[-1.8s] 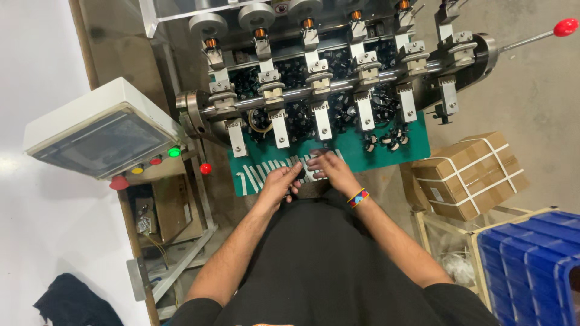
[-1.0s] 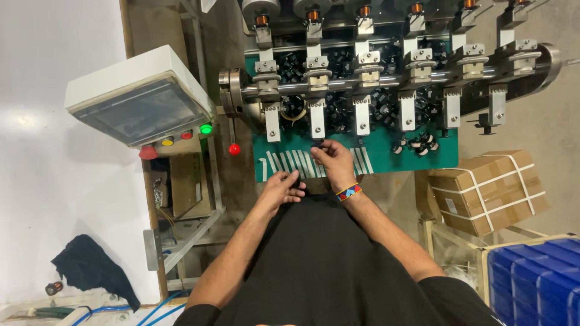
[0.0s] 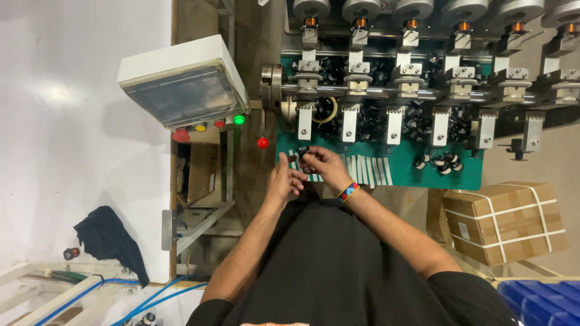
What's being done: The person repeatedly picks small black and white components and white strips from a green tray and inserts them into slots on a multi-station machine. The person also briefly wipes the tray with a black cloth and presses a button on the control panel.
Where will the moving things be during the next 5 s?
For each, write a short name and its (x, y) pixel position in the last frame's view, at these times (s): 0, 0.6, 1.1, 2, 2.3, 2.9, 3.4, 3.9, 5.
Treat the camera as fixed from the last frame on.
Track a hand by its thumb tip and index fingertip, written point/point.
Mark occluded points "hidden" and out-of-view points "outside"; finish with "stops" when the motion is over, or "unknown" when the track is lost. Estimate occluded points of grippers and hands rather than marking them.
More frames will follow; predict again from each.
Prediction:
bunch of black coils with white tape: (440, 163) (440, 163) (437, 165) (425, 161) (432, 162) (429, 157) (427, 160) (421, 158) (417, 169)
left hand: (283, 153)/(300, 162) (291, 189)/(289, 186) (282, 210)/(280, 220) (323, 237)/(319, 243) (324, 238)/(319, 238) (327, 235)/(318, 237) (327, 236)/(323, 239) (325, 239)/(321, 237) (324, 241)/(318, 243)
right hand: (304, 153)/(300, 151) (304, 168)/(297, 165) (411, 169)/(430, 151) (409, 175)/(410, 158) (416, 173)/(418, 153) (416, 167)/(413, 149) (412, 171)/(413, 152) (411, 165)/(408, 147) (409, 176)/(409, 161)

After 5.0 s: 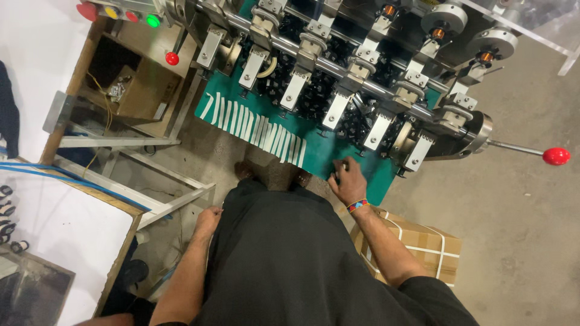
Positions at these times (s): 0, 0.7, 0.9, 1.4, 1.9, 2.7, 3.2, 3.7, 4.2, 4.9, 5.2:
black cloth: (5, 109) (5, 109) (5, 109) (5, 109) (5, 109) outside (201, 143) (175, 165) (192, 157) (265, 147) (363, 182)
bunch of black coils with white tape: (340, 170) (350, 159) (352, 159) (249, 162) (105, 226) (80, 219) stops
left hand: (230, 205)/(225, 205) (233, 202)/(230, 205) (230, 202)/(227, 206) (202, 215)/(200, 217) (175, 237)/(176, 237) (30, 100)/outside (165, 163)/(159, 147) (156, 149)/(156, 143) (190, 145)/(195, 136) (260, 148)/(265, 141) (270, 161)/(274, 162)
right hand: (331, 174)/(336, 160) (341, 162)/(343, 144) (340, 161)/(345, 144) (243, 173)/(237, 157) (121, 237)/(98, 233) (222, 177)/(226, 174) (194, 129)/(202, 111) (170, 151)/(158, 153) (206, 153)/(212, 136) (264, 141)/(265, 151) (348, 167)/(358, 175)

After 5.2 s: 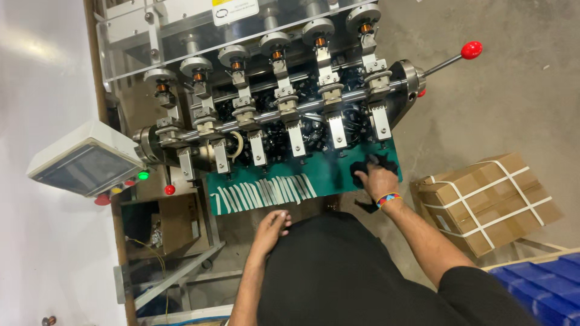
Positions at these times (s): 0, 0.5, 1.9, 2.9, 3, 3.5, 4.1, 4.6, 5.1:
black cloth: (372, 172) (362, 167) (314, 192) (204, 215) (189, 203) (156, 228) (121, 226) (125, 246) (133, 262)
left hand: (285, 211)/(290, 209) (277, 226)/(275, 224) (299, 205)/(290, 186) (178, 222)/(192, 210) (172, 222)/(165, 216) (117, 240)/(136, 230) (110, 248)/(125, 218) (102, 258)/(108, 244) (99, 268)/(114, 254)
right hand: (348, 170)/(362, 170) (345, 156)/(355, 148) (317, 179)/(309, 174) (206, 230)/(196, 228) (199, 208)/(192, 226) (154, 258)/(149, 244) (98, 234)/(101, 229) (114, 243)/(113, 253) (116, 259)/(129, 271)

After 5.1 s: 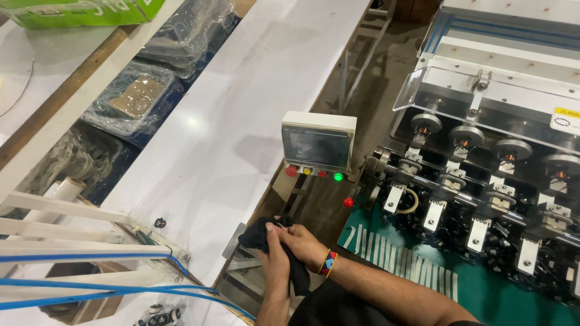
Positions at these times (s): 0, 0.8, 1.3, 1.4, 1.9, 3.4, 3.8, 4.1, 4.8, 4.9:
black cloth: (267, 237) (189, 228) (194, 231) stops
black-handled scissors: hidden hidden hidden hidden hidden hidden hidden hidden (478, 286) (465, 279)
left hand: (266, 228)/(274, 223) (223, 216)/(198, 206) (348, 188)/(338, 194) (353, 182)/(346, 193) (355, 178)/(359, 194) (365, 250)/(367, 261) (384, 286)/(377, 293) (384, 286)/(376, 290) (378, 279)/(366, 284) (376, 277)/(364, 281)
right hand: (276, 230)/(272, 245) (407, 295)/(403, 287) outside outside outside (577, 315)/(579, 309) (529, 267)/(531, 254) (534, 265)/(540, 253) (470, 288)/(485, 279) (459, 286)/(472, 275)

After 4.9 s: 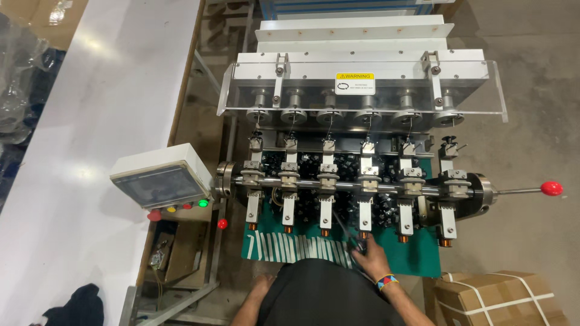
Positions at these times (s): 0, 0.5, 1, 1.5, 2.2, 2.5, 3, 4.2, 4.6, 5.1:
black-handled scissors: (352, 237) (318, 253) (318, 247) (324, 247) (322, 249) (329, 254) (365, 268) (480, 181) (483, 191) (528, 221)
left hand: (286, 268)/(280, 275) (276, 272)/(272, 277) (276, 265)/(271, 266) (282, 263)/(277, 264) (285, 262)/(279, 265) (275, 275)/(269, 278) (300, 270)/(292, 274) (442, 162)/(425, 166) (441, 151)/(435, 151) (454, 163)/(449, 164)
right hand: (348, 246)/(357, 231) (314, 260)/(321, 248) (314, 256)/(329, 242) (320, 257)/(334, 244) (318, 259)/(328, 247) (324, 260)/(332, 248) (367, 277)/(370, 263) (491, 192)/(482, 166) (494, 200)/(483, 178) (541, 234)/(524, 205)

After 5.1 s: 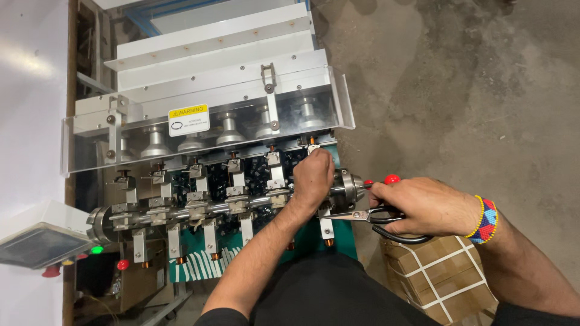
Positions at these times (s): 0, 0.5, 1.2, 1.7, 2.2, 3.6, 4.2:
black-handled scissors: (373, 216) (304, 179) (330, 217) (284, 191) (274, 185) (235, 185) (240, 211)
left hand: (323, 160)/(320, 160) (278, 164)/(270, 168) (279, 160)/(278, 164) (236, 163)/(234, 163) (242, 170)/(233, 177) (202, 168)/(198, 171) (195, 169)/(194, 170)
right hand: (384, 229)/(371, 199) (314, 195)/(313, 167) (341, 229)/(331, 205) (292, 214)/(293, 181) (276, 205)/(283, 171) (243, 203)/(242, 172) (250, 220)/(245, 197)

